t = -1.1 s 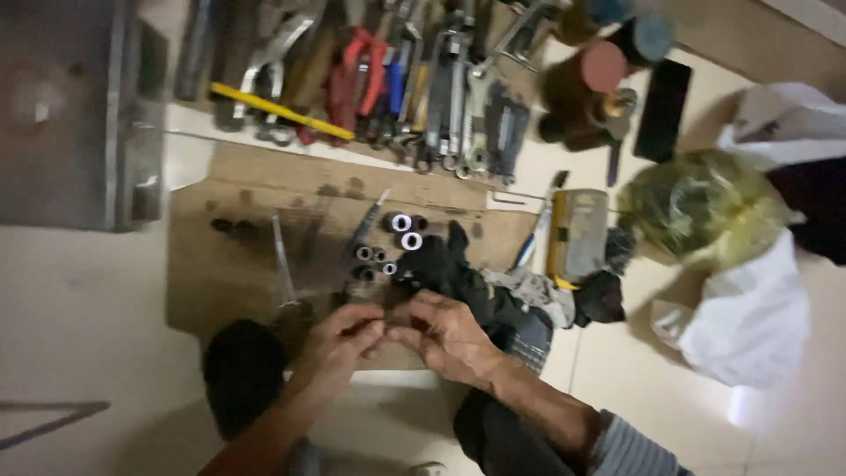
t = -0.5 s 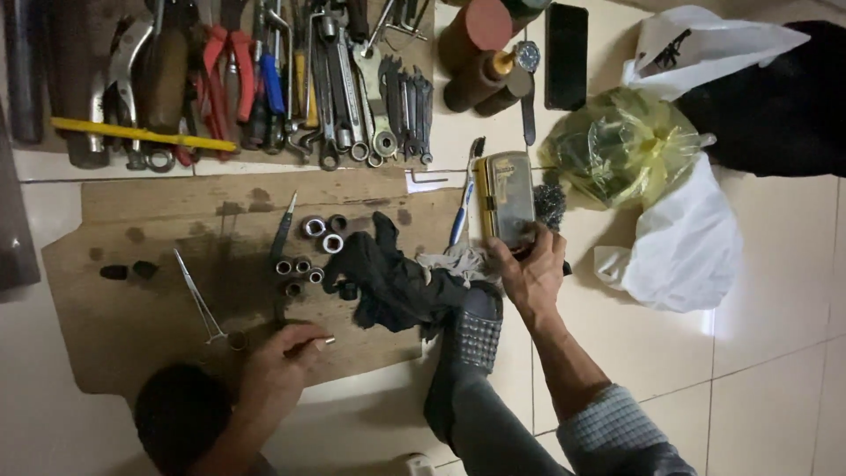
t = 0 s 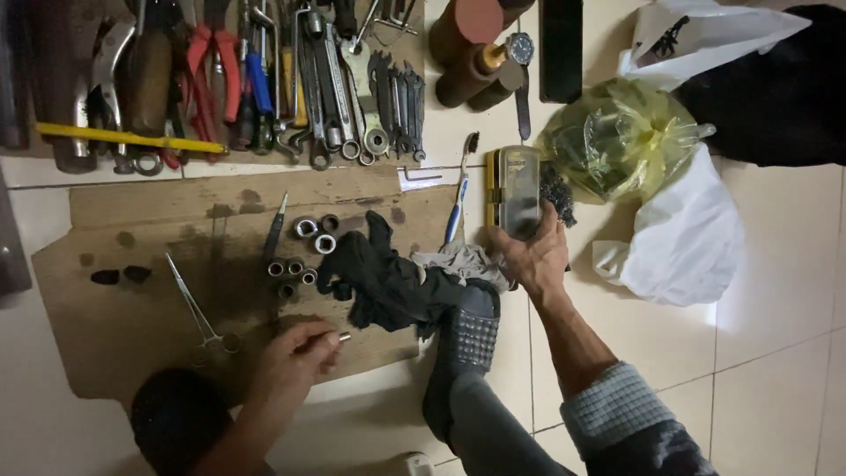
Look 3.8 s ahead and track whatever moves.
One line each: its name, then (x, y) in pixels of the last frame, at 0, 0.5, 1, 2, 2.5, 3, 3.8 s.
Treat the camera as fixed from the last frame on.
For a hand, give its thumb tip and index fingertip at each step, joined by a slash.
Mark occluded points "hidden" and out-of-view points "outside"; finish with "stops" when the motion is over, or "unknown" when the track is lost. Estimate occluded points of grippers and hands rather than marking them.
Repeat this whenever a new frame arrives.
small silver socket bit: (344, 337) (344, 345) (389, 338) (545, 224) (537, 223) (538, 225) hidden
left hand: (333, 339)/(338, 333) (334, 345)/(340, 339) (368, 338)/(366, 322) (361, 363)/(365, 358) (360, 360)/(363, 357) (350, 363)/(355, 362) (339, 370)/(344, 369)
right hand: (487, 229)/(543, 201) (580, 228)/(598, 225) (401, 350)/(386, 327) (548, 229)/(543, 217) (541, 230)/(543, 222) (537, 227)/(535, 219) (534, 151)/(532, 147)

